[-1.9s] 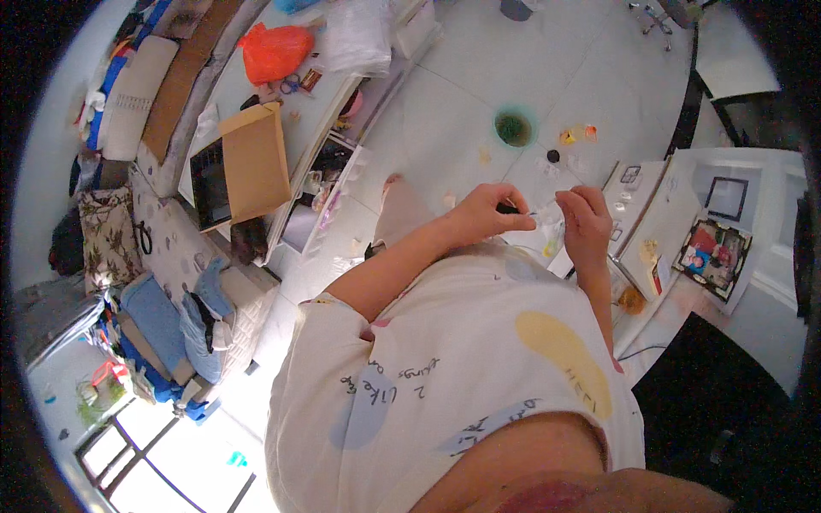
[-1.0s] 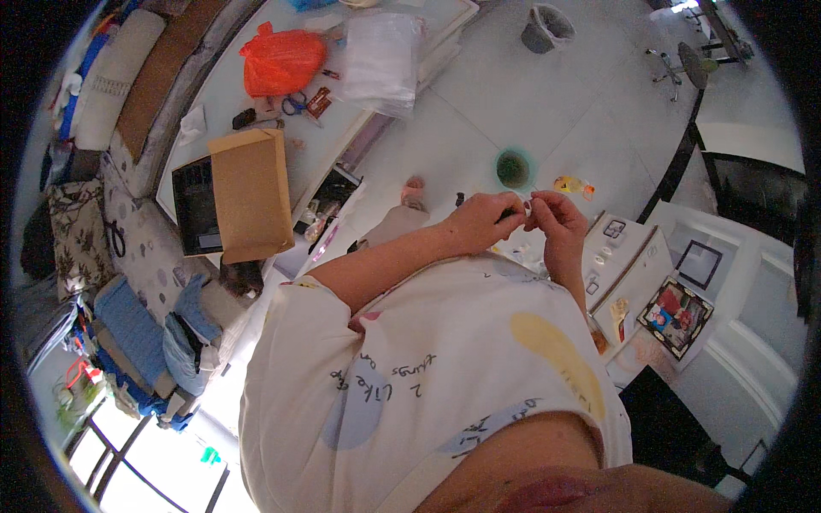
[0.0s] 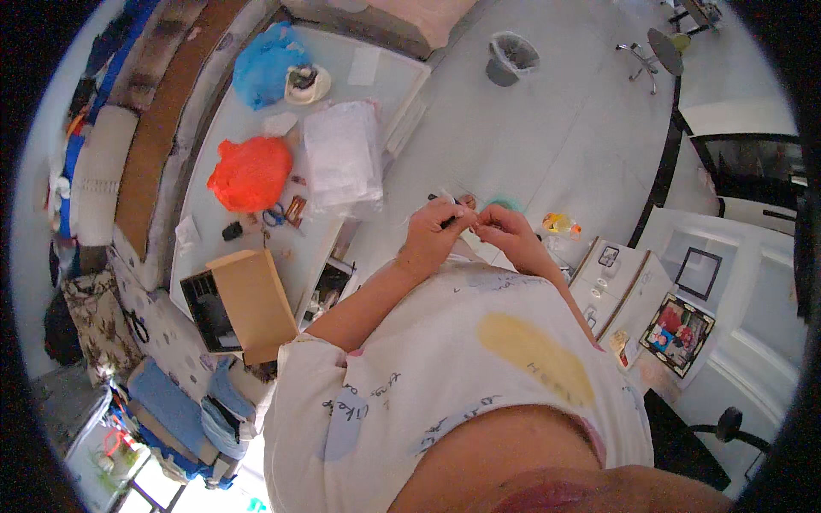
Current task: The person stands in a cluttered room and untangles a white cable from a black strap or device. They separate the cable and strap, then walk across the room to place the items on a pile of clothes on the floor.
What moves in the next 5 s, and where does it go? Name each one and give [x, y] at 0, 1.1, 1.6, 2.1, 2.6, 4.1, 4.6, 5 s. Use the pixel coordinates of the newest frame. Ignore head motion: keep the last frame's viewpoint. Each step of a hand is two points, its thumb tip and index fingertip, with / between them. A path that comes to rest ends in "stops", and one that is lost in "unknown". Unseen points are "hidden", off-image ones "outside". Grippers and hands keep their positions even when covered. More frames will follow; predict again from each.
black strap: [448, 222] [592, 91] [596, 87] [612, 149] [610, 188] [611, 154] [610, 146] [621, 145]
thin white cord: [459, 205] [607, 110] [628, 166] [625, 159] [618, 214] [626, 178] [620, 209] [625, 218]
left hand: [471, 221]/[471, 217] [596, 77]/[592, 82] [619, 76]/[613, 75] [634, 141]/[626, 139] [644, 194]/[636, 183] [640, 175]/[632, 167] [639, 167]/[629, 159] [650, 161]/[643, 159]
right hand: [480, 232]/[477, 229] [615, 135]/[619, 137] [607, 117]/[600, 119] [602, 173]/[605, 186] [592, 217]/[588, 222] [619, 192]/[624, 193] [628, 219]/[626, 218] [631, 228]/[628, 228]

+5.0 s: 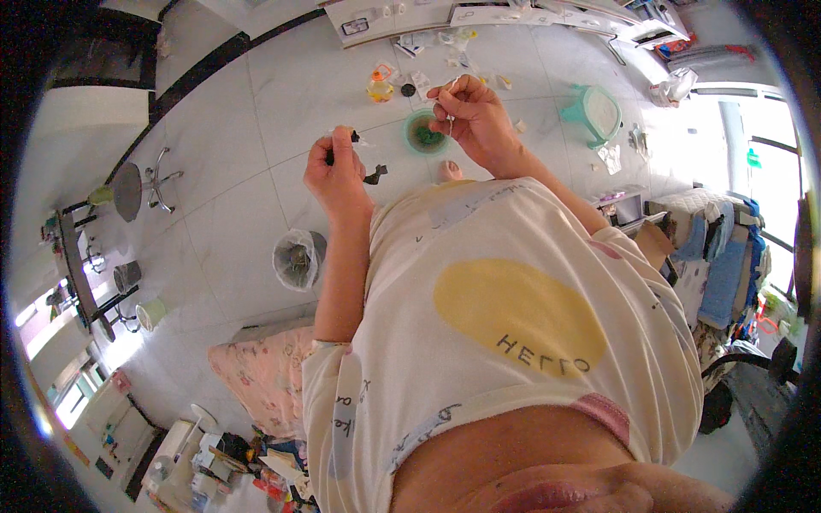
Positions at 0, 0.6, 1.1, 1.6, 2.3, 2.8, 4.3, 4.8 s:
black strap: [373, 174] [374, 127] [403, 142] [390, 145] [401, 161] [415, 168] [395, 177] [394, 164]
thin white cord: [449, 109] [412, 93] [421, 85] [416, 87] [417, 102] [427, 106] [418, 117] [406, 131]
left hand: [342, 131]/[348, 138] [400, 114]/[385, 115] [394, 129]/[389, 144] [381, 117]/[386, 139] [395, 123]/[399, 140] [419, 121]/[424, 130] [398, 139]/[404, 140] [392, 135]/[386, 133]
right hand: [446, 91]/[452, 96] [420, 82]/[429, 82] [416, 93]/[420, 94] [419, 92]/[422, 92] [427, 89]/[432, 89] [435, 85]/[441, 86] [410, 120]/[414, 118] [431, 138]/[434, 133]

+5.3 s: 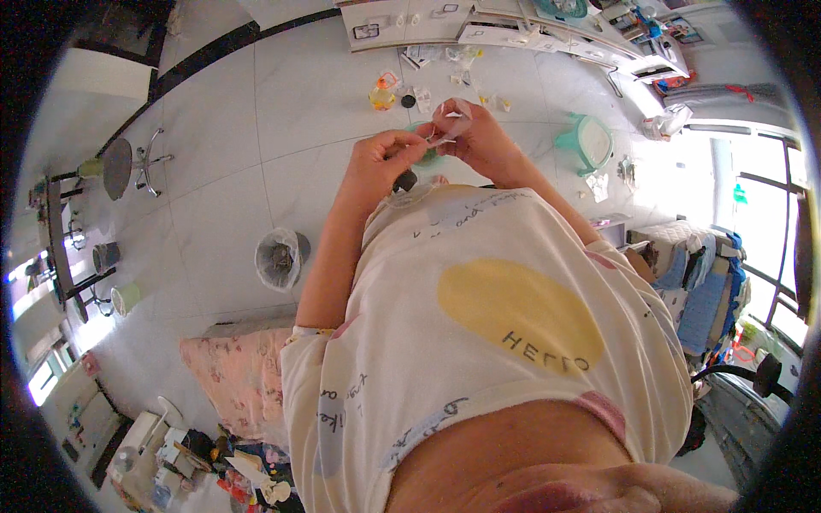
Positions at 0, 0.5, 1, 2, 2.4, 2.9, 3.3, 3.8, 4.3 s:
black strap: [404, 181] [400, 177] [415, 192] [411, 187] [401, 185] [393, 160] [378, 157] [384, 164] [384, 177]
thin white cord: [449, 127] [426, 147] [451, 126] [456, 126] [448, 143] [461, 118] [467, 115] [421, 111] [430, 108]
left hand: [417, 146]/[416, 140] [404, 150]/[398, 143] [425, 165]/[423, 163] [421, 160]/[417, 152] [420, 153]/[415, 135] [405, 153]/[395, 119] [371, 132]/[367, 121] [369, 135]/[366, 118] [371, 144]/[372, 130]
right hand: [438, 119]/[443, 121] [447, 140]/[449, 140] [448, 114]/[449, 114] [466, 101]/[440, 111] [455, 135]/[449, 146] [502, 115]/[496, 109] [504, 111]/[496, 104] [436, 130]/[422, 109] [427, 111]/[427, 106]

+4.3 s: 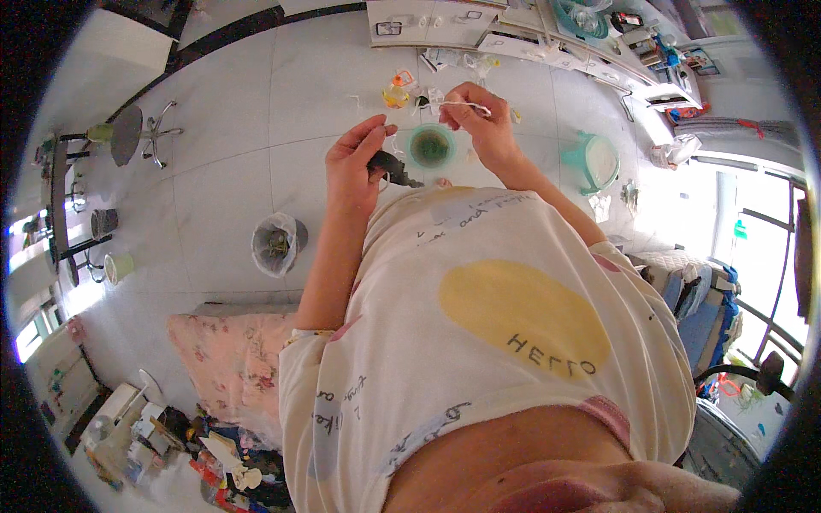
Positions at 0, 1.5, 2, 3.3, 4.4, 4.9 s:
black strap: [390, 167] [386, 182] [389, 180] [339, 168] [418, 166] [394, 173]
thin white cord: [443, 104] [357, 145] [360, 143] [306, 81] [441, 93] [448, 113]
left hand: [382, 133]/[383, 120] [390, 140]/[386, 150] [394, 144]/[390, 150] [324, 138]/[321, 140] [423, 126]/[417, 113] [393, 139]/[386, 139]
right hand: [439, 106]/[440, 102] [424, 148]/[422, 148] [413, 156]/[415, 159] [546, 56]/[544, 61] [467, 70]/[465, 73] [492, 69]/[492, 75]

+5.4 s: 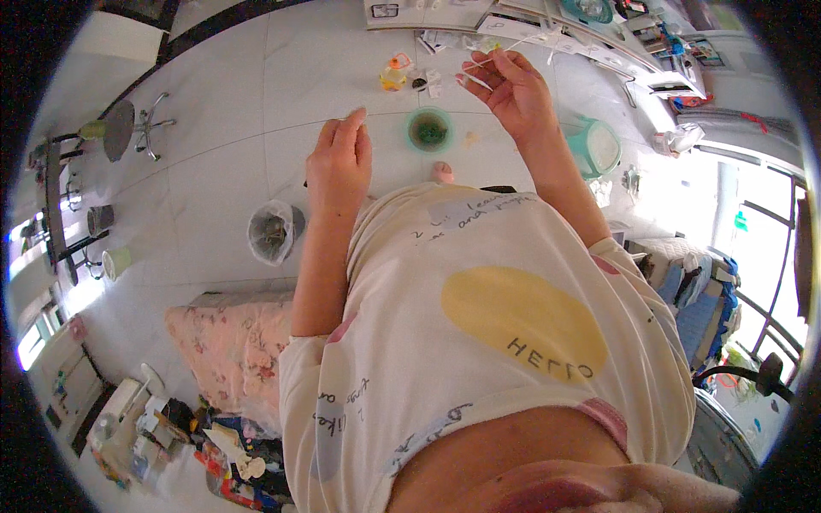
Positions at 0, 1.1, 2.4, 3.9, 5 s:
black strap: hidden [324, 169] [373, 152] hidden [270, 216]
thin white cord: [485, 64] [394, 138] [346, 81] [435, 149] [290, 116]
left hand: [362, 128]/[360, 122] [295, 148]/[292, 148] [350, 121]/[344, 124] [425, 146]/[423, 142] [240, 226]/[236, 221]
right hand: [501, 52]/[493, 57] [496, 87]/[495, 88] [462, 111]/[460, 108] [441, 137]/[443, 136] [385, 42]/[385, 53]

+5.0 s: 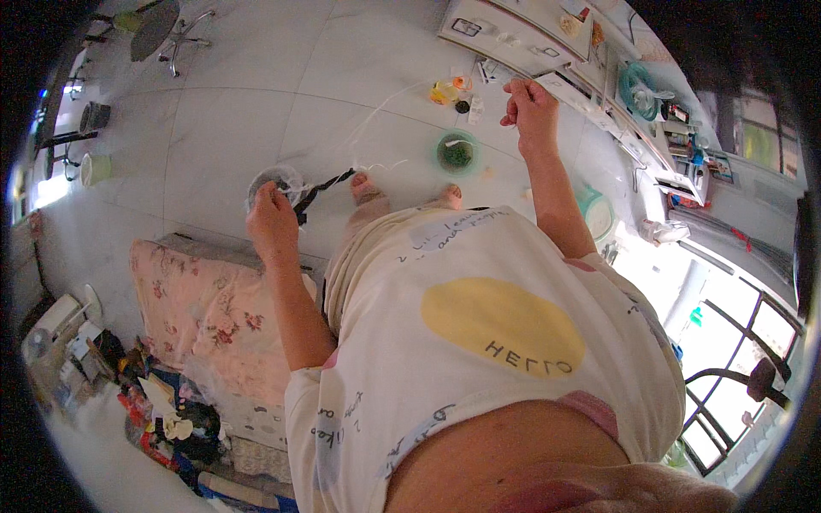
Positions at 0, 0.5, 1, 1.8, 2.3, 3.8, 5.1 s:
black strap: [317, 190] [352, 203] [292, 167] [249, 62] [184, 64] [117, 120] hidden
thin white cord: [391, 103] [346, 165] [348, 97] [263, 57] [201, 66] [98, 74] [69, 151]
left hand: [281, 189]/[275, 181] [340, 169]/[339, 163] [259, 149]/[259, 149] [231, 69]/[229, 51] [164, 68]/[161, 58] [113, 132]/[116, 135] [108, 206]/[112, 208]
right hand: [508, 83]/[501, 91] [362, 155]/[361, 149] [480, 40]/[475, 45] [310, 13]/[299, 16] [204, 50]/[204, 53] unknown

